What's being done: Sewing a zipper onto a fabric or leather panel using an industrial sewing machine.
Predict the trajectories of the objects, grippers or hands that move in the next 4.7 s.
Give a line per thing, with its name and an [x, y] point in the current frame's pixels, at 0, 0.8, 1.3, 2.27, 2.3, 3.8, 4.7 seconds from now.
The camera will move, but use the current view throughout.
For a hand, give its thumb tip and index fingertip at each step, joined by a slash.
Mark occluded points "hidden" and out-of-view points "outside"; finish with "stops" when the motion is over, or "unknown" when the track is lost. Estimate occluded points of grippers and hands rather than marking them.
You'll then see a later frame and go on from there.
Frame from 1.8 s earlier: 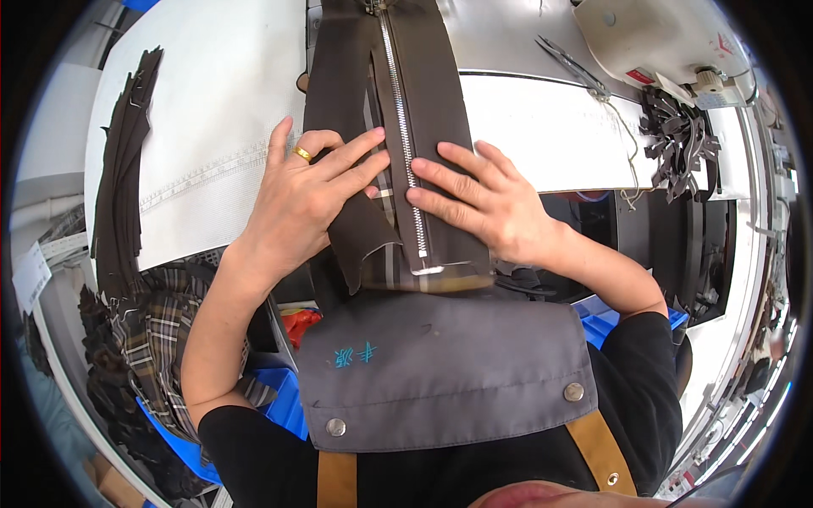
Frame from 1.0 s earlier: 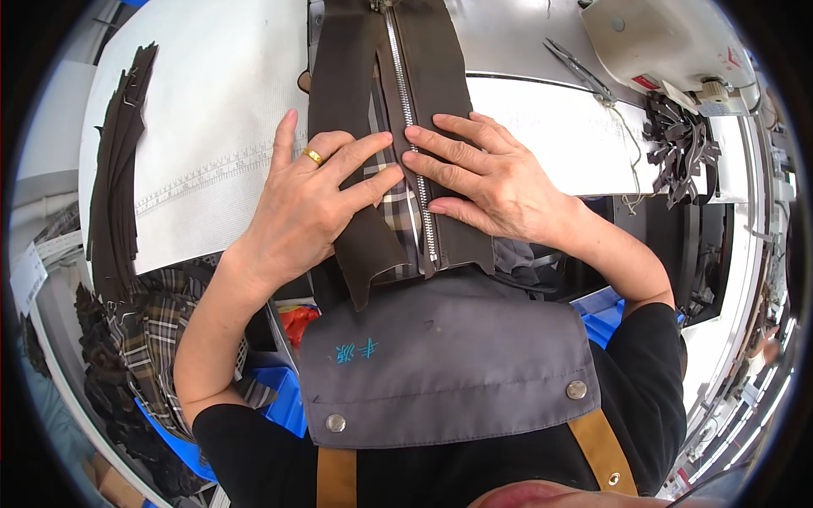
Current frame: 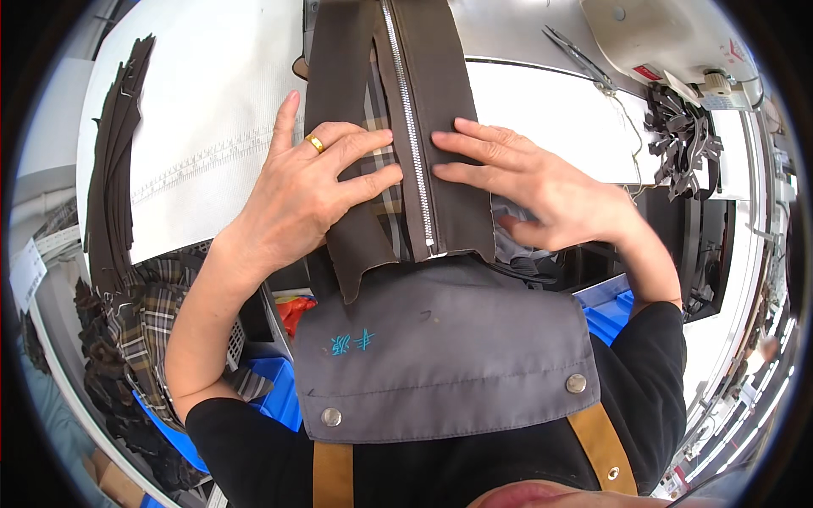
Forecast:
dark brown zipper panel with plaid fabric: [403, 112] [400, 104] [400, 100] [398, 92] [398, 90] [396, 81] [393, 74]
left hand: [338, 182]/[385, 171] [337, 189]/[385, 172] [359, 178]/[395, 149] [350, 58]/[354, 32] [355, 54]/[355, 30] [375, 66]/[373, 28] [379, 70]/[378, 26]
right hand: [496, 198]/[428, 167] [433, 201]/[409, 160] [433, 210]/[411, 179] [439, 223]/[408, 182] [439, 223]/[408, 182] [436, 229]/[408, 191] [442, 184]/[408, 159]

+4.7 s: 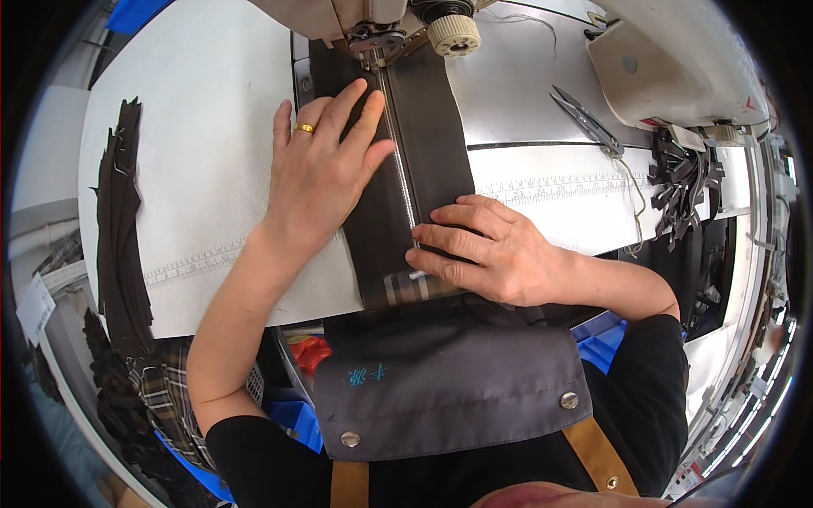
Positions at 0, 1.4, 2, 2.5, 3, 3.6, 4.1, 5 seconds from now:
dark brown zipper panel with plaid fabric: [396, 159] [401, 161] [397, 145] [391, 140] [377, 148] [281, 109] [373, 136] [393, 140]
left hand: [381, 148]/[376, 101] [368, 132]/[369, 98] [361, 121]/[362, 86] [347, 95]/[357, 73] [353, 81]/[357, 68] [344, 70]/[351, 65] [353, 79]/[356, 71] [334, 107]/[359, 88]
right hand: [449, 271]/[416, 254] [425, 145]/[389, 129] [423, 95]/[396, 83] [402, 71]/[394, 66] [378, 88]/[388, 80] [318, 121]/[327, 108] [401, 203]/[391, 175] [435, 98]/[395, 84]

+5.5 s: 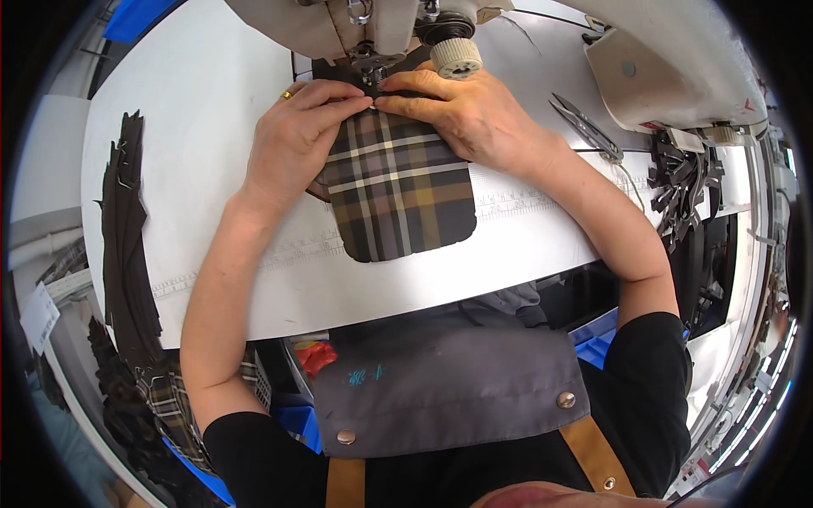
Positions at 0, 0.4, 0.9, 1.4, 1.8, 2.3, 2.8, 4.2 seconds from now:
dark brown zipper panel with plaid fabric: [396, 155] [392, 147] [392, 148] [393, 151] [384, 132] [373, 133] [371, 130] [250, 159]
metal thread snips: [586, 127] [586, 127] [586, 127] [586, 127] [586, 127] [603, 122] [598, 112] [455, 155]
left hand: [337, 115]/[363, 99] [334, 103]/[359, 90] [332, 99]/[356, 89] [330, 108]/[354, 95] [321, 47]/[313, 28] [331, 10]/outside outside [207, 93]/[194, 95]
right hand: [425, 115]/[381, 101] [418, 103]/[379, 90] [414, 99]/[379, 87] [414, 104]/[380, 88] [489, 123]/[475, 89] [598, 129]/[597, 111] [601, 122]/[596, 112] [464, 175]/[470, 138]

